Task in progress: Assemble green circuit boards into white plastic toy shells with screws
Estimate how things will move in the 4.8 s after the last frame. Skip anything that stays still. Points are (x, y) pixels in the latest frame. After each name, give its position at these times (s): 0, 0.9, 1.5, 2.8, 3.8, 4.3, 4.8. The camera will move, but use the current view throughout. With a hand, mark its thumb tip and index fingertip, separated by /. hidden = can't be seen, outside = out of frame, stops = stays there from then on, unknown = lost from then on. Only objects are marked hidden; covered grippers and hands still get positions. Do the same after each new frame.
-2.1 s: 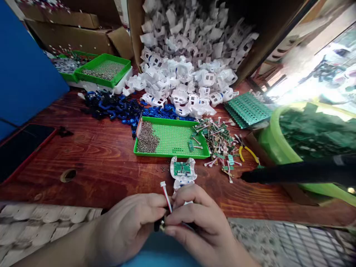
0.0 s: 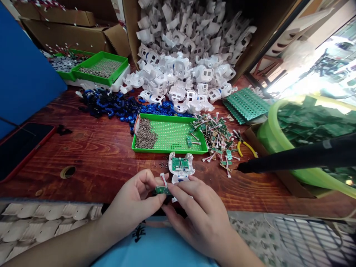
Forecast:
small green circuit board with black mount and ribbon wire: (163, 192) (183, 194) (182, 183) (180, 183) (174, 180) (169, 185) (150, 186)
white plastic toy shell with green circuit board: (181, 170) (181, 170) (183, 177) (184, 172) (176, 171) (172, 177) (152, 179)
left hand: (167, 193)/(154, 192) (171, 172)/(175, 189) (180, 194)/(175, 181) (177, 183)/(177, 169) (174, 180)/(172, 166) (172, 186)/(175, 175) (157, 189)/(159, 184)
right hand: (170, 205)/(169, 187) (188, 208)/(185, 187) (189, 192)/(185, 179) (190, 195)/(188, 178) (184, 192)/(180, 178) (179, 199)/(180, 183) (159, 199)/(159, 185)

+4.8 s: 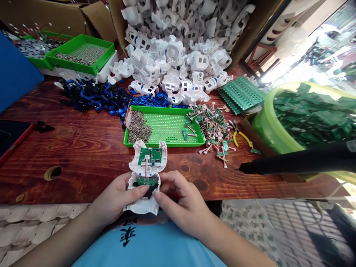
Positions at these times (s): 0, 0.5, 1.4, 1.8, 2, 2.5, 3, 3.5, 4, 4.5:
small green circuit board with black mount and ribbon wire: (146, 182) (141, 180) (145, 187) (145, 192) (145, 189) (141, 182) (142, 182) (145, 182) (151, 182) (151, 179)
white plastic toy shell with green circuit board: (147, 175) (140, 170) (146, 177) (147, 180) (148, 178) (140, 175) (142, 175) (145, 175) (151, 176) (150, 172)
black electric screwdriver: (306, 161) (306, 161) (306, 161) (306, 161) (306, 161) (308, 149) (229, 76) (214, 81) (205, 82) hidden
left hand: (153, 185)/(156, 179) (146, 181)/(150, 171) (149, 187)/(156, 174) (150, 191)/(159, 178) (151, 189)/(158, 178) (144, 180)/(146, 172) (151, 181)/(153, 176) (152, 181)/(154, 176) (158, 183)/(160, 176) (157, 180)/(160, 172)
right hand: (156, 195)/(155, 181) (153, 191)/(150, 177) (154, 193)/(152, 184) (155, 188)/(154, 186) (157, 192)/(155, 186) (268, 148)/(304, 133) (207, 100)/(204, 98) (195, 101)/(196, 99) (190, 102)/(193, 103) unknown

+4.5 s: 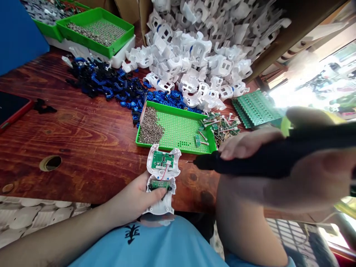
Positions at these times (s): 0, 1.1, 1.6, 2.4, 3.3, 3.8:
black electric screwdriver: hidden hidden hidden (249, 94) hidden (265, 100)

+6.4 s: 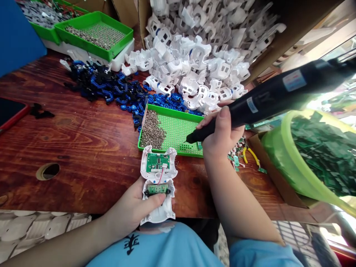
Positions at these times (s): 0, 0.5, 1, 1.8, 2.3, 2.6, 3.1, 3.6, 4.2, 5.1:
small green circuit board with black mount and ribbon wire: (158, 189) (160, 190) (159, 191) (157, 191) (159, 191) (161, 192) (161, 195) (164, 199) stops
white plastic toy shell with green circuit board: (159, 183) (160, 184) (160, 184) (158, 184) (161, 184) (162, 186) (163, 189) (166, 193) stops
black electric screwdriver: (267, 99) (262, 101) (263, 125) hidden (293, 164) (278, 115) (274, 119) hidden hidden hidden
left hand: (171, 192)/(169, 181) (171, 200)/(170, 179) (173, 201)/(172, 178) (168, 199)/(169, 175) (173, 198)/(170, 182) (172, 196)/(169, 182) (171, 198)/(170, 184) (172, 203)/(174, 183) stops

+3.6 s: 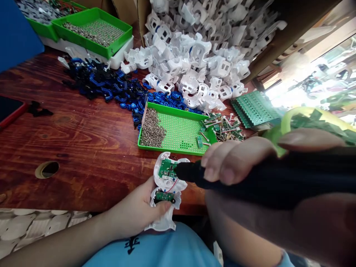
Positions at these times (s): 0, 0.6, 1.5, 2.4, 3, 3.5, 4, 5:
small green circuit board with black mount and ribbon wire: (165, 197) (164, 198) (163, 199) (162, 194) (161, 194) (161, 192) stops
white plastic toy shell with green circuit board: (167, 191) (167, 192) (165, 193) (163, 188) (164, 188) (163, 186) stops
black electric screwdriver: (275, 180) (264, 164) (272, 172) (284, 112) (282, 119) (275, 230) (265, 218) (291, 151)
left hand: (173, 201)/(174, 181) (173, 202)/(175, 179) (174, 203)/(176, 177) (172, 203)/(171, 182) (171, 206)/(171, 185) (168, 206)/(172, 174) (168, 207)/(172, 173) (168, 206)/(170, 177)

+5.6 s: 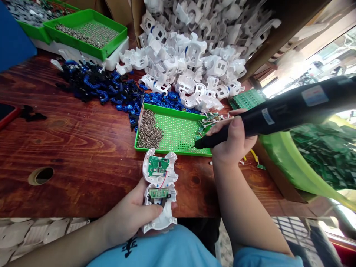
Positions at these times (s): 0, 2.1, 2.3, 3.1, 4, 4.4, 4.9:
white plastic toy shell with green circuit board: (160, 188) (160, 187) (160, 190) (176, 202) (185, 214) (185, 217) (190, 227)
black electric screwdriver: (283, 111) (248, 261) (291, 258) (336, 204) stops
left hand: (169, 207)/(168, 176) (171, 201)/(168, 168) (169, 205)/(168, 175) (178, 218)/(183, 200) (185, 233)/(193, 200) (180, 236)/(195, 210) (176, 249)/(203, 221)

